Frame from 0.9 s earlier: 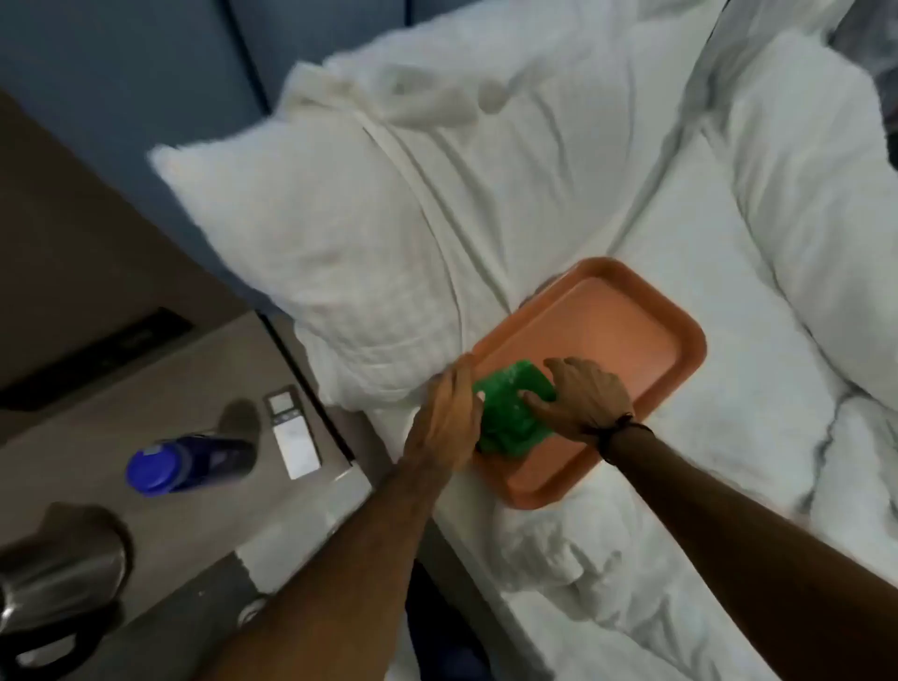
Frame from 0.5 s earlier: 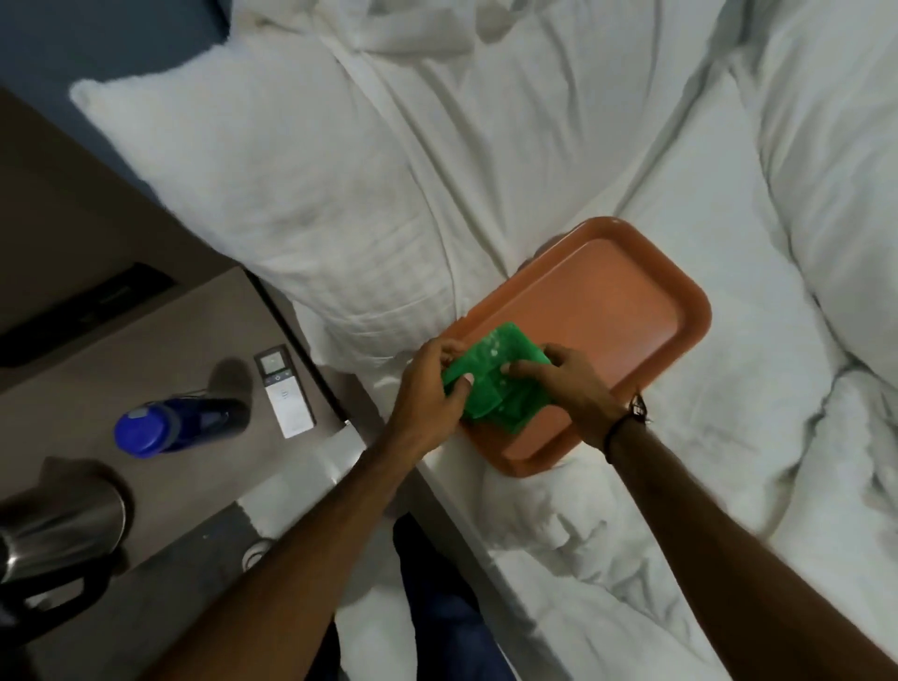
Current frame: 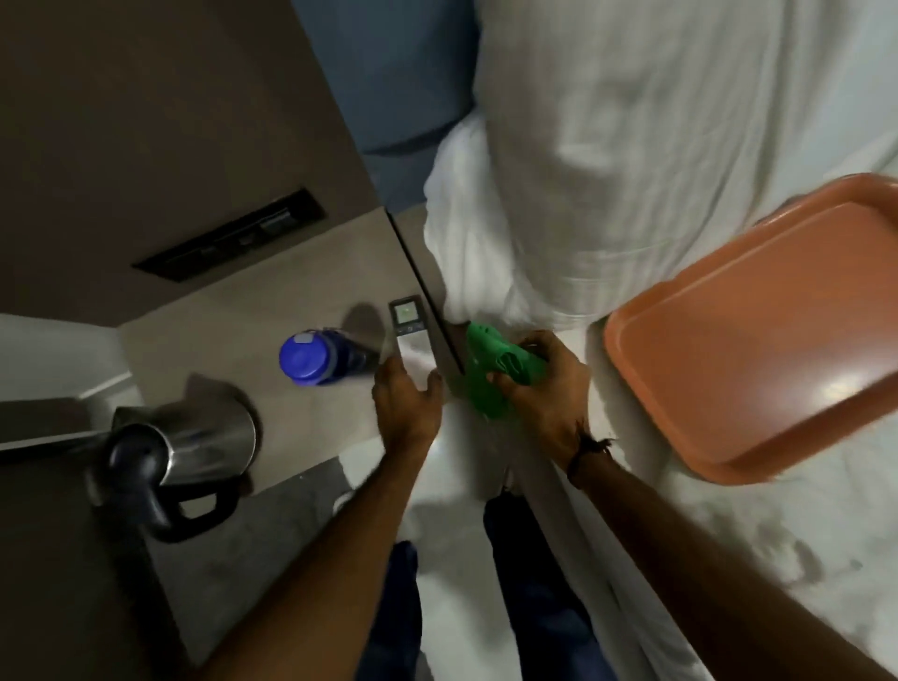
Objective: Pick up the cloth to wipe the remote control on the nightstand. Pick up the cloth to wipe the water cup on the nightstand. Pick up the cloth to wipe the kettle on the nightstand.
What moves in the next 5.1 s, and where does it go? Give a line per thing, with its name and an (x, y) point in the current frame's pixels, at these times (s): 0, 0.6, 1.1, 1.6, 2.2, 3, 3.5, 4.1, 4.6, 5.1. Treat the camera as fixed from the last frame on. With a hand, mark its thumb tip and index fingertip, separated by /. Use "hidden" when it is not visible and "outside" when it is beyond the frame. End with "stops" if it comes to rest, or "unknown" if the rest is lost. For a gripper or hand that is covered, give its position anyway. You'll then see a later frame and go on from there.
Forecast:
green cloth: (497, 366) (453, 359) (423, 393) (464, 363) (445, 387) (345, 386) (360, 420) (375, 442) (198, 465) (224, 441)
white remote control: (413, 341) (429, 387) (419, 407) (413, 367) (420, 350) stops
blue water bottle: (326, 357) (326, 357) (326, 357) (326, 357) (326, 357) (276, 396) (288, 375) (321, 354) stops
left hand: (438, 371)/(405, 353) (458, 402)/(418, 399) (451, 431)/(410, 426) (444, 380)/(405, 385) (366, 368)/(296, 365) (303, 391)/(283, 380) (294, 373)/(273, 362) (298, 394)/(254, 373) (142, 459)/(99, 439) (141, 460)/(99, 441)
right hand: (495, 376)/(515, 350) (463, 377)/(460, 348) (424, 424)/(411, 411) (474, 375)/(469, 353) (444, 387)/(454, 374) (339, 394)/(348, 373) (364, 433)/(362, 410) (375, 430)/(379, 423) (194, 459)/(188, 451) (216, 439)/(225, 426)

